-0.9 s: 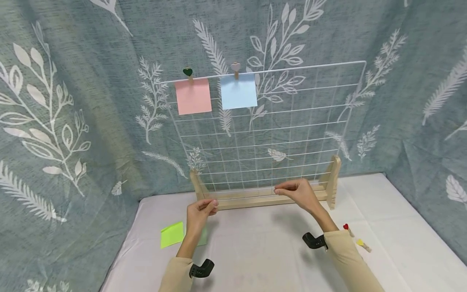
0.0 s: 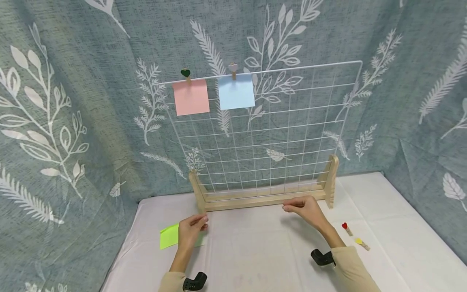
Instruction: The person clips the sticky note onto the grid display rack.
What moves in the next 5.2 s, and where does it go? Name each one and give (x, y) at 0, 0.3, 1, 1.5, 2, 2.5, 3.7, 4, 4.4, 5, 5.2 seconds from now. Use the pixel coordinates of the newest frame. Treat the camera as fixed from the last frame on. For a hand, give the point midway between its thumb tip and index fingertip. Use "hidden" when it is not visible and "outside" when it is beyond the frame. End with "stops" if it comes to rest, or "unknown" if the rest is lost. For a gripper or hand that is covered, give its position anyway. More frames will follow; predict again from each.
pale green sticky note: (199, 238) (199, 238) (199, 238) (199, 238) (200, 234) (203, 232) (213, 236) (216, 235) (220, 234) (232, 224) (237, 222)
yellow heart clothespin: (362, 244) (362, 244) (362, 244) (362, 244) (360, 240) (354, 237) (333, 230) (328, 228) (323, 228) (309, 214) (310, 211)
left hand: (199, 214) (189, 221) (177, 225) (178, 224) (179, 226) (184, 225) (194, 227) (196, 225) (200, 223) (212, 214) (216, 211)
right hand: (273, 204) (281, 207) (316, 210) (342, 225) (343, 237) (337, 237) (318, 226) (312, 224) (307, 224) (295, 210) (297, 205)

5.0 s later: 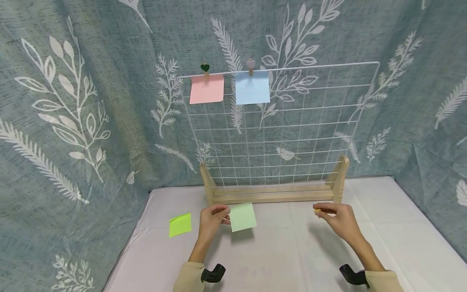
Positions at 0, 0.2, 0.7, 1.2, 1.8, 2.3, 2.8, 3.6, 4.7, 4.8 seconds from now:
pale green sticky note: (242, 217) (248, 216) (248, 209) (267, 197) (277, 177) (282, 161) (290, 148) (297, 119) (301, 97) (302, 96)
yellow heart clothespin: (318, 212) (320, 209) (321, 196) (318, 185) (316, 157) (315, 144) (318, 127) (318, 102) (316, 70) (313, 70)
left hand: (221, 207) (225, 205) (227, 197) (244, 184) (254, 166) (256, 151) (263, 136) (267, 109) (273, 87) (273, 85)
right hand: (303, 208) (305, 203) (307, 193) (304, 181) (302, 153) (301, 140) (304, 123) (303, 100) (304, 69) (301, 69)

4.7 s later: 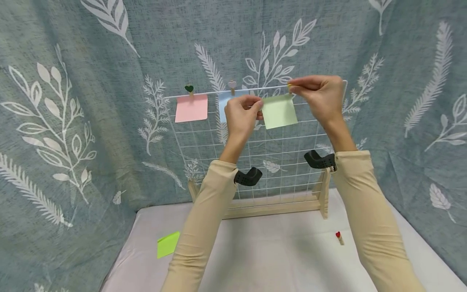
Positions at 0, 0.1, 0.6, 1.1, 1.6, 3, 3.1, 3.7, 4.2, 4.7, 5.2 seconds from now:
yellow heart clothespin: (290, 88) (288, 87) (281, 84) (279, 84) stops
left hand: (253, 103) (253, 102) (252, 95) (252, 94) (251, 94) (251, 93) (251, 95) (250, 99) (252, 108) (251, 121) (249, 136)
right hand: (279, 87) (277, 87) (270, 84) (269, 84) (267, 84) (263, 82) (263, 82) (273, 83) (281, 93) (289, 109) (292, 135)

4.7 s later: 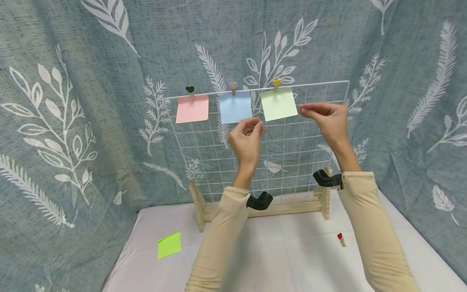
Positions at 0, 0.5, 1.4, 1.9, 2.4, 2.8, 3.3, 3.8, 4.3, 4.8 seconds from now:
left hand: (252, 122) (250, 136) (237, 160) (227, 175) (220, 192) (209, 204) (188, 225) (171, 237) (155, 238) (154, 236)
right hand: (290, 109) (293, 135) (298, 166) (302, 178) (315, 201) (323, 215) (326, 226) (326, 228) (326, 231) (326, 233)

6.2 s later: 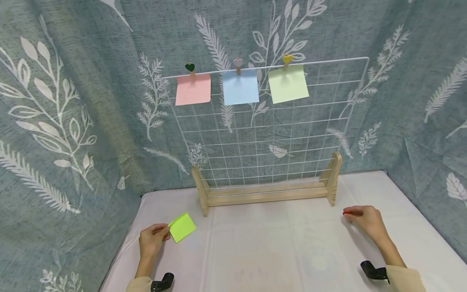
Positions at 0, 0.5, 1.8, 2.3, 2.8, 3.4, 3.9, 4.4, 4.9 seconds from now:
neon green sticky note: (182, 228) (198, 226) (225, 211) (237, 206) (246, 201) (257, 190) (272, 182) (282, 176) (296, 169)
red heart clothespin: (346, 214) (347, 201) (343, 189) (344, 180) (347, 174) (346, 168) (342, 160) (343, 152) (346, 140)
left hand: (162, 224) (177, 219) (203, 203) (215, 197) (223, 192) (233, 180) (247, 172) (256, 166) (269, 159)
right hand: (331, 211) (332, 197) (328, 183) (330, 174) (331, 169) (330, 164) (328, 158) (328, 149) (332, 136)

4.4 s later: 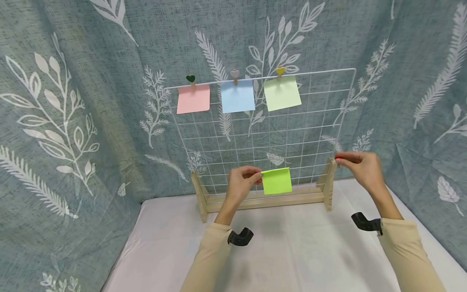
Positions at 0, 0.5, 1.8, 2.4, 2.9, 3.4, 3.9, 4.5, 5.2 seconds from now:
neon green sticky note: (277, 181) (289, 174) (312, 141) (328, 127) (326, 118) (326, 103) (321, 95) (323, 93) (327, 91)
red heart clothespin: (337, 159) (340, 147) (348, 122) (354, 100) (360, 92) (359, 76) (354, 66) (333, 69) (331, 70)
left hand: (253, 172) (266, 165) (285, 132) (298, 116) (298, 106) (298, 93) (296, 84) stops
right hand: (324, 156) (327, 143) (333, 118) (340, 97) (346, 89) (345, 73) (342, 65) (324, 71) (323, 73)

